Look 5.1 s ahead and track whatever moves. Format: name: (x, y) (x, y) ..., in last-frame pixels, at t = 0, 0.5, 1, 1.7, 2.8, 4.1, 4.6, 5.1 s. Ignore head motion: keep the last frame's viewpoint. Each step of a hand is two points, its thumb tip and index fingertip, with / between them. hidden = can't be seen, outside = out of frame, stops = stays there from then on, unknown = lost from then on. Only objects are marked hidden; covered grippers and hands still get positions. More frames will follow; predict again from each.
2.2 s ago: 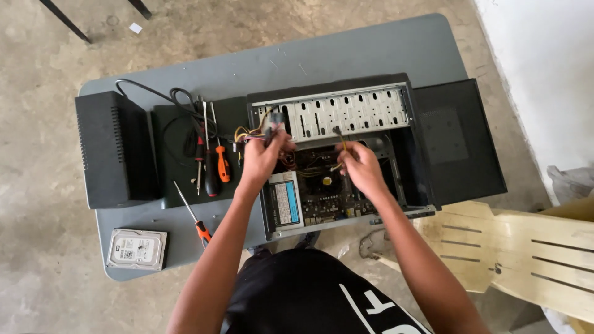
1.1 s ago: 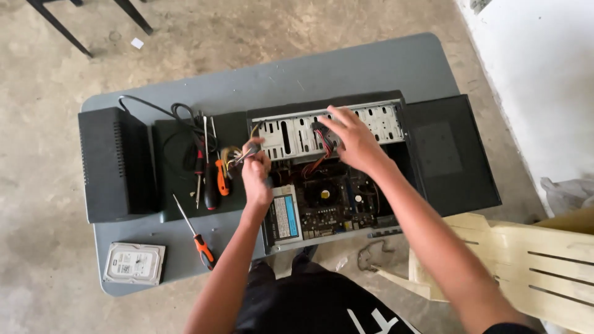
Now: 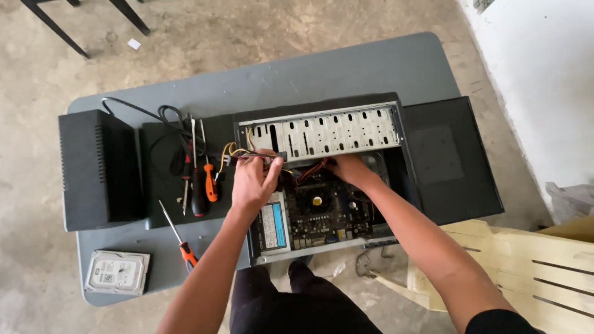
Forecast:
left hand: (281, 160)/(275, 157) (281, 160)/(271, 163) (282, 159)/(275, 161) (279, 162)/(268, 166) (284, 161)/(271, 166) (287, 161)/(271, 168) (289, 161)/(269, 173) (288, 162)/(270, 173)
right hand: (324, 167)/(325, 160) (322, 167)/(323, 158) (312, 170)/(313, 163) (323, 168)/(328, 165) (316, 168)/(322, 154) (319, 170)/(323, 156) (317, 166)/(324, 155) (324, 169)/(330, 165)

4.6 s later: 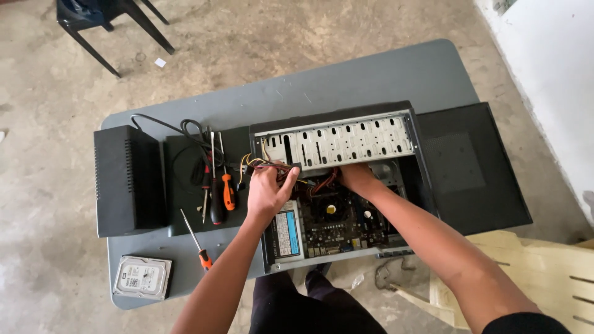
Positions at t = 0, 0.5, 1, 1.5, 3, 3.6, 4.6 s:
thin front-panel wires: hidden hidden hidden hidden (378, 181) (375, 188) (388, 173)
left hand: (301, 171)/(282, 182) (300, 172)/(283, 183) (299, 171)/(282, 182) (298, 170)/(282, 180) (310, 193)/(283, 157) (302, 175)/(285, 170) (297, 173)/(289, 172)
right hand: (331, 176)/(337, 164) (338, 178)/(344, 174) (332, 174)/(337, 170) (340, 175)/(342, 172) (340, 202)/(336, 197) (367, 219)/(379, 197) (393, 179)/(391, 182)

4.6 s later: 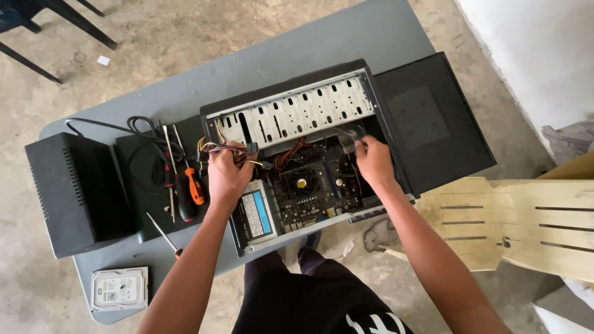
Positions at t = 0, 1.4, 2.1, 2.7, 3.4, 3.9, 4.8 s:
thin front-panel wires: (351, 139) (338, 154) (337, 155) (338, 155) (341, 141) stops
left hand: (257, 154)/(249, 154) (250, 148)/(243, 161) (253, 147)/(245, 159) (254, 153)/(247, 158) (249, 151)/(243, 165) stops
right hand: (357, 144)/(356, 147) (332, 174)/(338, 169) (332, 175)/(335, 170) (331, 175)/(336, 174) (342, 155)/(345, 152) stops

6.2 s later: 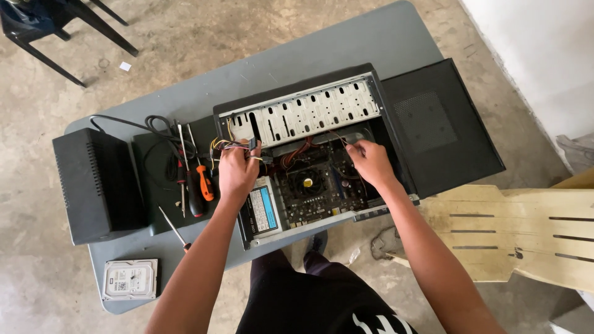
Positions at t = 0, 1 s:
left hand: (261, 146)/(252, 159) (250, 149)/(256, 160)
right hand: (347, 150)/(349, 154) (343, 163)/(349, 165)

